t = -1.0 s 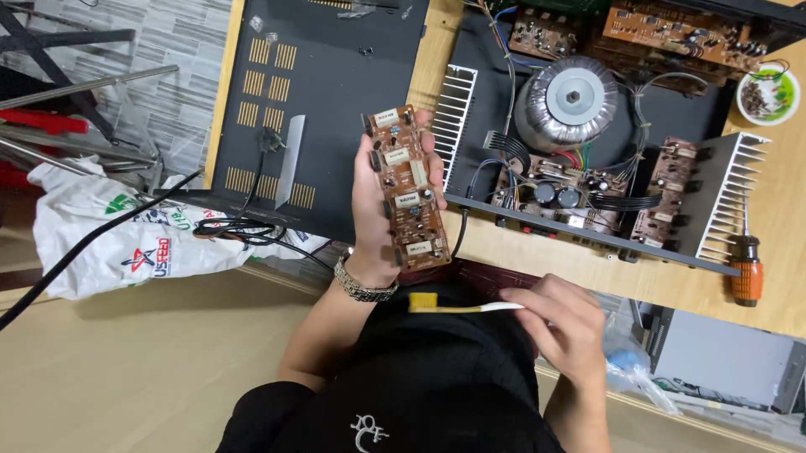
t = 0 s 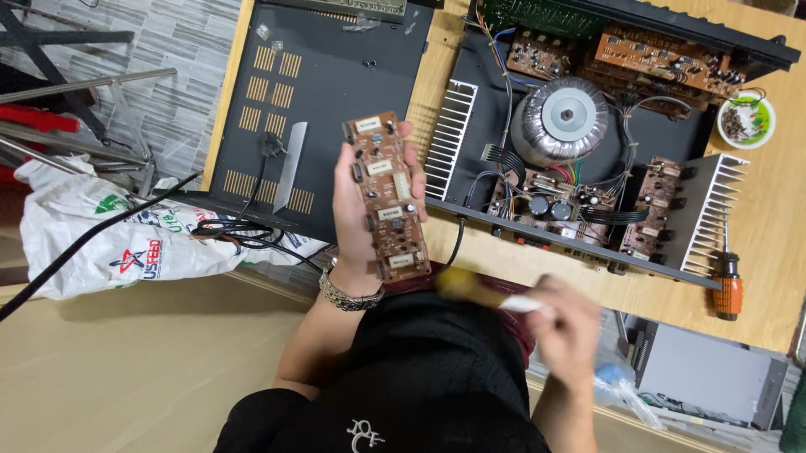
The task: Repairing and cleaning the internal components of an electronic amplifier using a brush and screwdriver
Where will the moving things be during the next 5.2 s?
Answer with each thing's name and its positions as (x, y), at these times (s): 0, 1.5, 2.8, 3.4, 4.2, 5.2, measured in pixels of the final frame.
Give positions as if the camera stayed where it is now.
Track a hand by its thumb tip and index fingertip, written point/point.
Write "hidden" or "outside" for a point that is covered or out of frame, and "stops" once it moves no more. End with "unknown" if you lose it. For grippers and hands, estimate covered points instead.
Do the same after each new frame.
long brown circuit board: (388, 198) (403, 200) (389, 205) (387, 204) (415, 227) (431, 230)
yellow and white toothbrush: (501, 299) (458, 275) (455, 283) (454, 285) (464, 258) (472, 236)
left hand: (349, 141)/(408, 127) (348, 147)/(419, 142) (390, 175)/(397, 177) (395, 177)/(398, 176) (424, 200)/(428, 192) (450, 209)/(431, 173)
right hand: (528, 309)/(518, 301) (476, 308)/(481, 333) (472, 314)/(480, 332) (476, 314)/(489, 334) (481, 292)/(491, 312) (486, 273)/(486, 298)

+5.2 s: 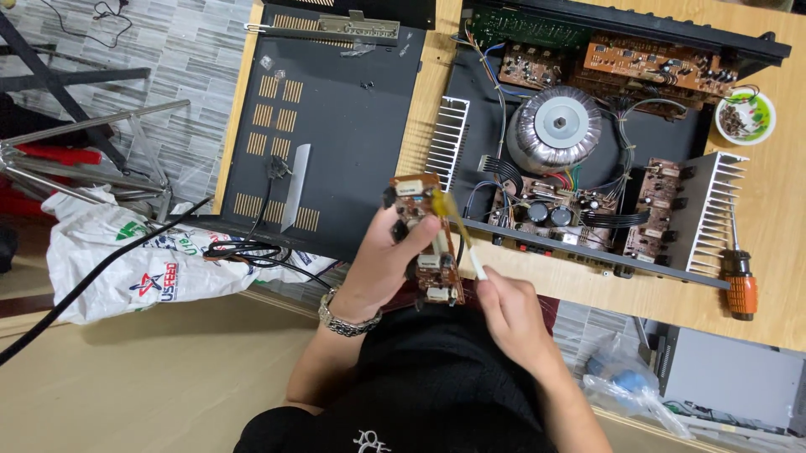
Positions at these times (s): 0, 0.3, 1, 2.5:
long brown circuit board: (428, 240) (401, 221) (433, 227) (426, 233)
yellow and white toothbrush: (470, 244) (465, 281) (462, 263) (430, 277)
left hand: (443, 219)/(426, 185) (402, 197)/(413, 188) (410, 199)/(430, 183) (436, 218)/(417, 187)
right hand: (485, 280)/(487, 305) (483, 313)/(492, 332) (492, 289)/(501, 308) (452, 304)/(468, 315)

